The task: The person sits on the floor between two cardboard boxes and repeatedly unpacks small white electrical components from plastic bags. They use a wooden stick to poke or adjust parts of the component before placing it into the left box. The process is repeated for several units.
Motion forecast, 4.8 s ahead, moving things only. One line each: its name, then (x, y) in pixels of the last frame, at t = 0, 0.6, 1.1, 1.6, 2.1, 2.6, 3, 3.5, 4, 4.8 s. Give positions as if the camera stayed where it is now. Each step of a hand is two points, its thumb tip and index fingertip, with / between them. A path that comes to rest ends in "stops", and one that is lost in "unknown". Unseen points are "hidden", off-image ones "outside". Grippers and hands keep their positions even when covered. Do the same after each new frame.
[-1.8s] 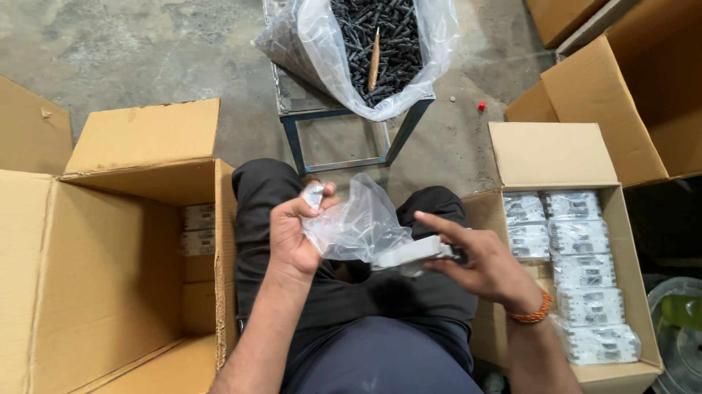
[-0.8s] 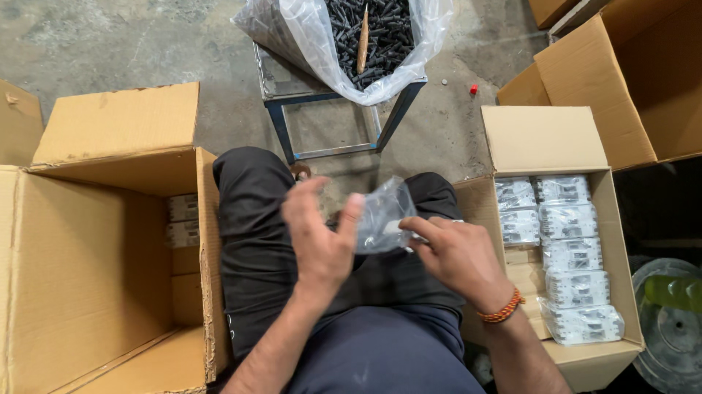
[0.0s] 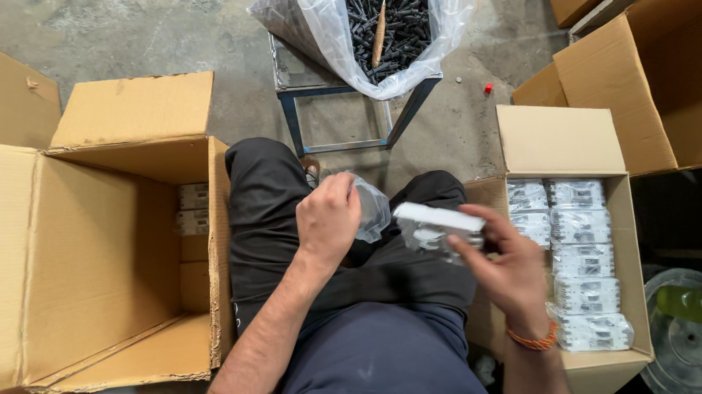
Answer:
white electrical component: (437, 231) (397, 237) (411, 222) (408, 224) (386, 227) (393, 229) (386, 234) (394, 264) (394, 259) (533, 257)
small clear plastic bag: (370, 210) (343, 172) (345, 179) (360, 187) (406, 228) (393, 220) (398, 219) (396, 259) (394, 259) (533, 257)
left hand: (353, 187)/(350, 178) (366, 193)/(363, 190) (383, 209)/(381, 194) (396, 219)/(394, 205) (388, 211)/(388, 209) (374, 215)/(375, 209) (387, 222)/(388, 223) (407, 255)/(399, 235) (385, 240)/(382, 229) (375, 239)/(373, 229)
right hand: (453, 239)/(463, 205) (417, 264)/(413, 231) (432, 246)/(435, 212) (422, 245)/(430, 207) (436, 243)/(452, 214) (419, 224)/(420, 223) (418, 254)/(424, 209) (400, 213)/(394, 215) (407, 240)/(401, 223) (561, 258)/(556, 254)

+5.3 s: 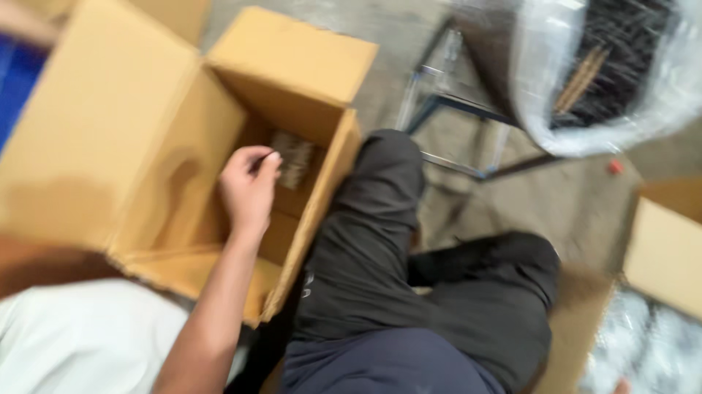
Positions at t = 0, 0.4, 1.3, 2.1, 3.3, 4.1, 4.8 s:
white electrical component: (290, 173) (290, 173) (264, 149) (471, 277) (461, 272) (470, 287) (476, 313)
small clear plastic bag: (290, 173) (290, 173) (264, 149) (477, 275) (472, 277) (473, 275) (424, 293)
left hand: (276, 159)/(273, 156) (281, 167)/(280, 174) (265, 165)/(263, 153) (443, 265)/(454, 246) (435, 225)/(441, 237) (433, 220)/(448, 228) (458, 257)/(464, 257)
right hand: (594, 349)/(593, 371) (528, 268)/(536, 281) (508, 266)/(515, 271) (502, 292)/(498, 268) (509, 330)/(506, 322) (497, 306)/(499, 295) (512, 315)/(505, 292)

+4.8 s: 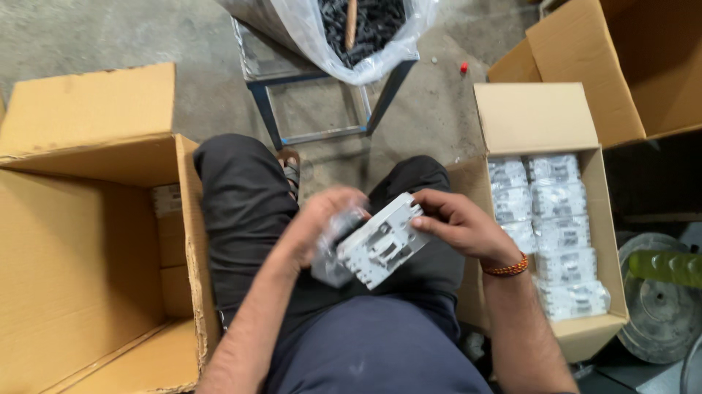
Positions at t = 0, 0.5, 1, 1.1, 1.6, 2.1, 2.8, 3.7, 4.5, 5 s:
white electrical component: (384, 241) (330, 197) (310, 185) (309, 185) (305, 185) (312, 185) (322, 190) (309, 185) stops
small clear plastic bag: (335, 250) (339, 256) (335, 240) (334, 240) (331, 240) (337, 236) (338, 242) (334, 237) (337, 235) (341, 236)
pointed wooden stick tool: (351, 22) (351, 22) (351, 22) (351, 22) (351, 22) (351, 22) (351, 22) (356, 15) (387, 166) (386, 180)
small black plastic pin: hidden hidden hidden hidden (377, 53) (353, 199) (344, 197) hidden hidden hidden
left hand: (349, 203)/(360, 200) (329, 209)/(346, 184) (299, 179)/(322, 167) (299, 179)/(322, 167) (300, 193)/(318, 167) (305, 176)/(323, 166) (316, 179)/(333, 179) (284, 167)/(319, 165) (303, 169)/(323, 165) (305, 171)/(325, 166)
right hand: (412, 225)/(400, 209) (377, 78)/(378, 68) (371, 64)/(364, 57) (373, 69)/(366, 59) (382, 60)/(379, 53) (362, 189)/(358, 189) (351, 202)/(348, 196) (347, 45)/(356, 41) (412, 144)/(408, 142) (384, 177)/(394, 167)

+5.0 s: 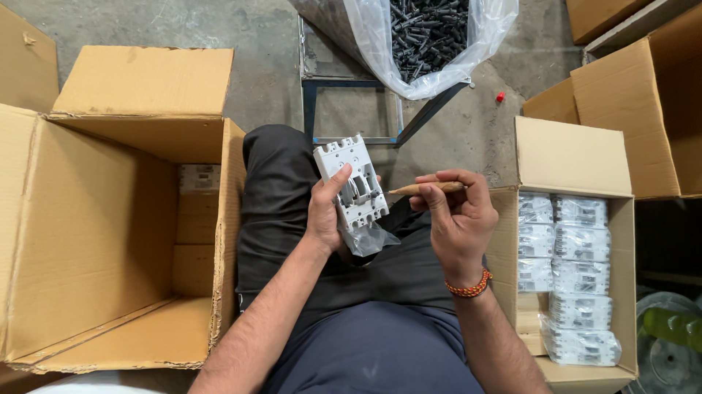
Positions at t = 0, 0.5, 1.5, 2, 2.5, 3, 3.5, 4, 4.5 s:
white electrical component: (351, 183) (353, 186) (357, 185) (353, 184) (379, 207) (408, 233) (453, 228) (436, 246) (433, 219)
small clear plastic bag: (370, 238) (366, 238) (367, 237) (368, 240) (361, 260) (367, 277) (361, 208) (376, 202) (408, 198)
pointed wooden stick tool: (426, 188) (419, 197) (427, 203) (447, 115) (413, 44) stops
left hand: (345, 168)/(363, 165) (354, 174)/(366, 172) (359, 178)/(368, 174) (348, 168)/(367, 166) (383, 199)/(390, 201) (414, 261)/(401, 232) (331, 198)/(332, 164) (339, 180)/(347, 164) (352, 183)/(363, 186)
right hand: (429, 185)/(440, 176) (412, 194)/(428, 183) (420, 200)/(432, 196) (457, 126)/(468, 127) (390, 176)/(386, 138) (419, 247)/(414, 217) (476, 232)/(480, 203) (447, 260)/(449, 216) (449, 237)/(450, 220)

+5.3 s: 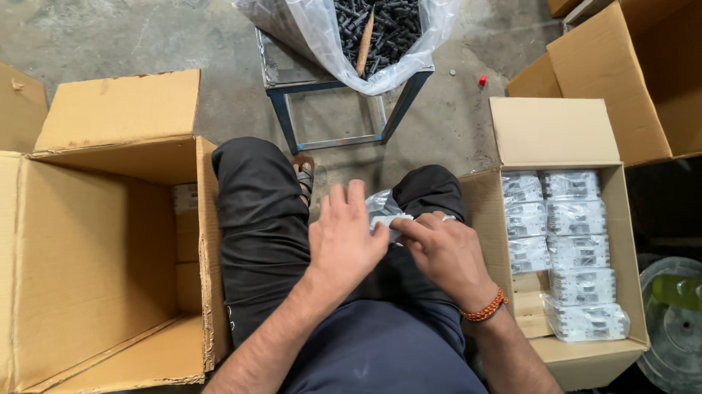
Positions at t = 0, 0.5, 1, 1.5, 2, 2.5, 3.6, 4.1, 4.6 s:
white electrical component: (393, 225) (401, 235) (417, 216) (410, 217) (430, 217) (397, 231) (388, 230) (405, 237) (400, 265)
small clear plastic bag: (383, 208) (365, 195) (366, 208) (338, 173) (356, 180) (350, 184) (405, 224) (406, 234) (400, 265)
left hand: (381, 222)/(359, 191) (347, 189)/(348, 179) (354, 184)/(351, 185) (368, 201)/(364, 202) (356, 188)/(353, 183) (358, 194)/(355, 192) (385, 212)/(387, 217) (414, 247)/(409, 229) (385, 259)/(382, 234)
right hand: (407, 238)/(397, 223) (414, 243)/(417, 210) (439, 241)/(449, 204) (429, 229)/(436, 203) (460, 230)/(466, 199) (425, 265)/(420, 228) (436, 248)/(446, 204) (413, 211)/(405, 199) (407, 260)/(399, 236)

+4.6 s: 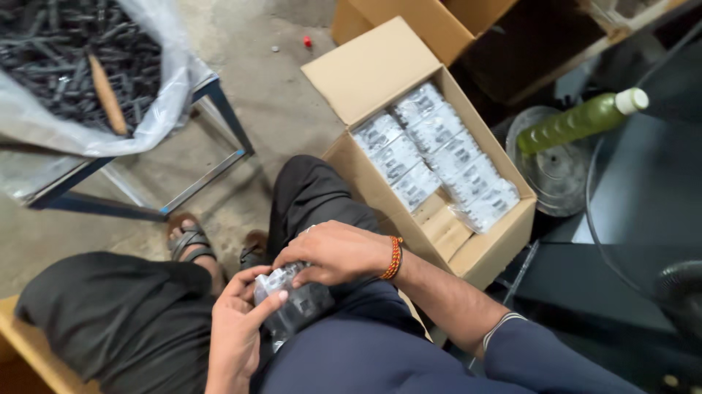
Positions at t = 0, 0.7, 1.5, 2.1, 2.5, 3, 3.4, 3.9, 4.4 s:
white electrical component: (292, 298) (450, 217) hidden hidden hidden hidden hidden (418, 263) (418, 263)
small clear plastic bag: (292, 298) (450, 217) hidden hidden hidden hidden hidden (418, 263) (418, 263)
white electrical component in clear bag: (71, 342) (71, 342) (71, 342) (71, 342) (70, 351) outside outside (230, 289) (225, 293)
left hand: (284, 293)/(272, 268) (271, 279)/(274, 269) outside (99, 341)/(111, 337) (91, 336)/(101, 332) outside outside (203, 288)/(207, 269) (182, 285)/(197, 273)
right hand: (298, 288)/(279, 268) (465, 199)/(464, 197) (380, 202)/(388, 180) (320, 223)/(313, 197) (321, 223)/(316, 204) (293, 248)/(289, 227) (224, 293)/(223, 294) (293, 252)/(293, 241) (289, 255)/(265, 240)

